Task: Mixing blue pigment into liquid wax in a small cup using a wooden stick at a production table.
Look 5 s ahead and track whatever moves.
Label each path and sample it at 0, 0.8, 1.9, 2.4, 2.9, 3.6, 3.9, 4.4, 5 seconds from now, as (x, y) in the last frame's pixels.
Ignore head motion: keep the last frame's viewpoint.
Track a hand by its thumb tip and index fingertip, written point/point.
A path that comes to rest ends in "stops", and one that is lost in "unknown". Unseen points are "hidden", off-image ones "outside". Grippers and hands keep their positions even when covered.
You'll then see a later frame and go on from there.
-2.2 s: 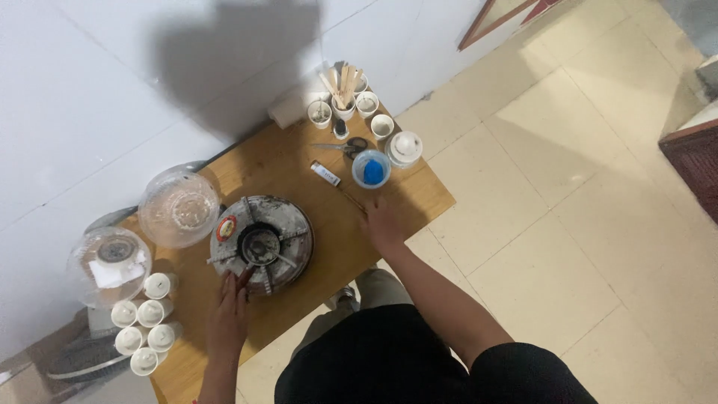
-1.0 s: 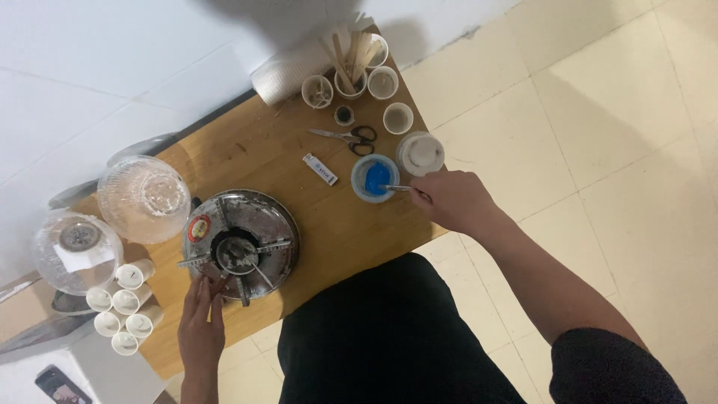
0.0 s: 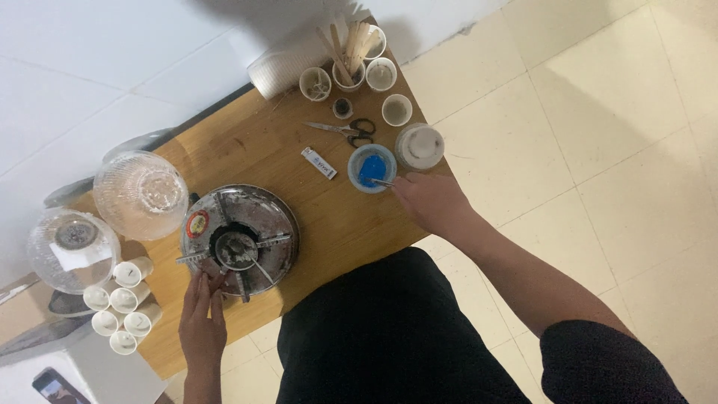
right hand: (405, 197)/(402, 190) (407, 204)/(398, 195) (407, 203)/(394, 189) (409, 198)/(409, 197) (404, 194)/(404, 195) (389, 186)/(401, 198) (389, 184)/(410, 197) (384, 187)/(415, 199) (392, 186)/(396, 208)

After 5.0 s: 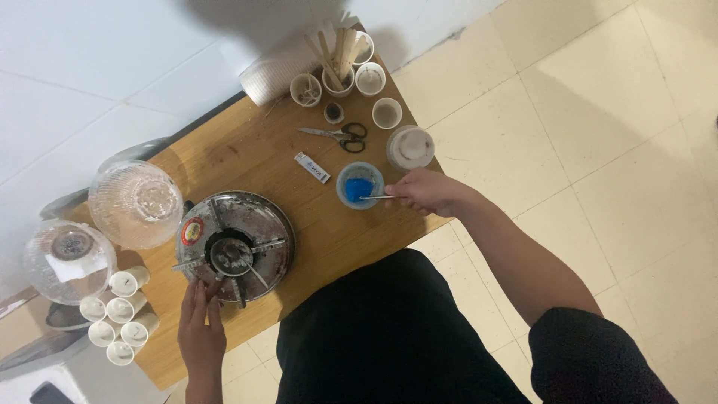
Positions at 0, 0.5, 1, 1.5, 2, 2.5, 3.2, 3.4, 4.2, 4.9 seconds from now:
thin metal spatula with dark handle: (383, 198) (390, 194) (377, 197) (366, 199) (366, 202) (387, 187) (379, 206) (383, 204) (375, 202) (369, 201)
right hand: (383, 188)/(388, 209) (396, 188)/(396, 208) (380, 197)/(388, 213) (392, 218)/(388, 207) (393, 215)/(380, 201) (394, 192)/(410, 205) (393, 207)/(397, 213) (393, 205)/(409, 216) (406, 206)/(403, 215) (388, 208)/(396, 211)

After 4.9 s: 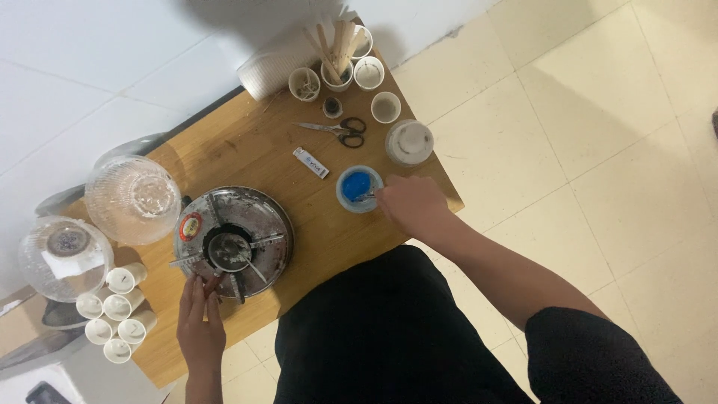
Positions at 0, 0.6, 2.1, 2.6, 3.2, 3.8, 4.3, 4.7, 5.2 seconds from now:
small plastic cup of blue pigment: (359, 189) (359, 189) (359, 189) (359, 189) (355, 190) (347, 189) (335, 216) (322, 248) (321, 261)
thin metal spatula with dark handle: (368, 196) (365, 198) (365, 199) (363, 199) (357, 197) (350, 199) (345, 220) (343, 248) (342, 263)
right hand: (387, 203)/(395, 206) (392, 204)/(385, 203) (386, 210)/(385, 209) (387, 211)/(384, 205) (380, 211)/(377, 200) (357, 212)/(370, 200) (357, 220)/(371, 218) (349, 242)/(353, 241) (346, 258)/(351, 255)

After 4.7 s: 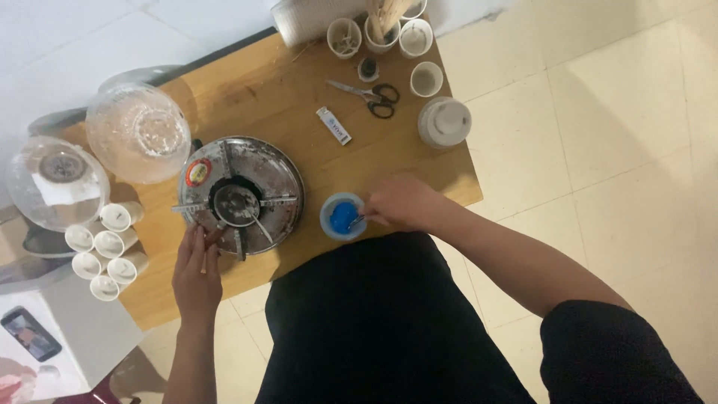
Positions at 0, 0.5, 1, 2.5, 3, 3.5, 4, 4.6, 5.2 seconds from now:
small plastic cup of blue pigment: (343, 217) (342, 232) (339, 233) (339, 230) (356, 192) (375, 151) (381, 157) (369, 152) (371, 132)
thin metal spatula with dark handle: (357, 220) (353, 236) (353, 239) (355, 231) (376, 191) (396, 157) (387, 166) (396, 148) (392, 136)
right hand: (365, 216)/(368, 215) (359, 231)/(363, 228) (361, 237)/(364, 235) (369, 227)/(374, 228) (404, 199)/(400, 194) (429, 163)/(416, 166) (394, 160)/(406, 174) (406, 146)/(399, 155) (403, 148)/(397, 134)

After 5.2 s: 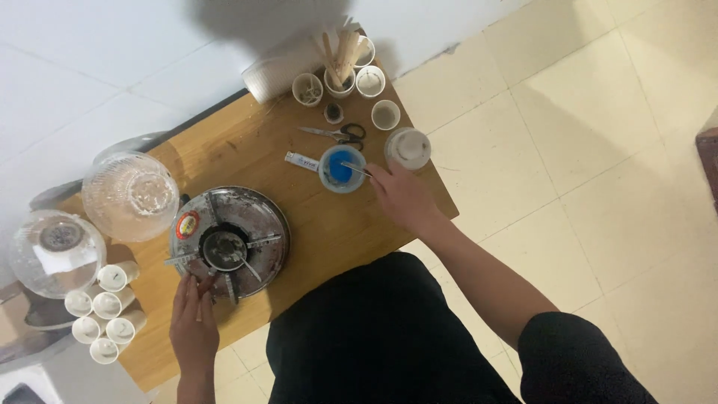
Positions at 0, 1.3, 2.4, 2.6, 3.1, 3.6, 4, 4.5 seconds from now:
small plastic cup of blue pigment: (342, 168) (333, 154) (321, 161) (321, 161) (321, 161) (321, 161) (324, 159) (329, 179)
thin metal spatula with dark handle: (360, 169) (358, 153) (357, 181) (355, 184) (359, 175) (356, 142) (349, 147) (347, 167)
left hand: (205, 298)/(194, 278) (205, 297)/(193, 278) (207, 297)/(197, 293) (202, 299)/(191, 291) (202, 303)/(189, 289) (207, 299)/(196, 288) (206, 300)/(198, 292) (204, 299)/(196, 287)
right hand: (372, 179)/(366, 166) (369, 152)/(384, 173) (359, 183)/(358, 179) (356, 189)/(356, 180) (362, 181)/(361, 176) (367, 146)/(374, 154) (360, 147)/(377, 155) (353, 160)/(363, 166)

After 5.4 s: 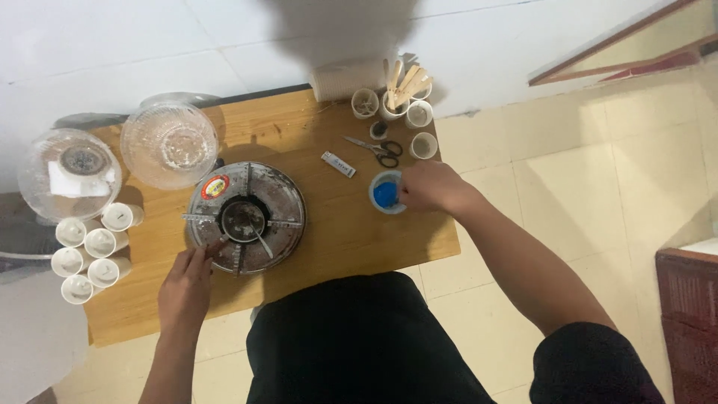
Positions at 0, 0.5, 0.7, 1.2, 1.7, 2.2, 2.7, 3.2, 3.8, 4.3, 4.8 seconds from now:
thin metal spatula with dark handle: (398, 198) (425, 212) (431, 209) (430, 205) (424, 206) (418, 207) (415, 208) (431, 203) (416, 203) (408, 209) (405, 209)
left hand: (207, 260)/(203, 247) (207, 261)/(205, 244) (209, 260)/(207, 244) (217, 255)/(222, 242) (214, 256)/(214, 243) (214, 256)/(216, 242) (219, 255)/(221, 243) (220, 256)/(217, 242) stops
right hand: (407, 192)/(420, 204) (431, 213)/(423, 211) (438, 212)/(432, 211) (435, 209)/(427, 208) (430, 209)/(423, 212) (425, 212)/(415, 207) (421, 213)/(413, 207) (433, 207)/(430, 205) (420, 205)/(425, 211) (413, 208)/(421, 213) (407, 208)/(427, 213)

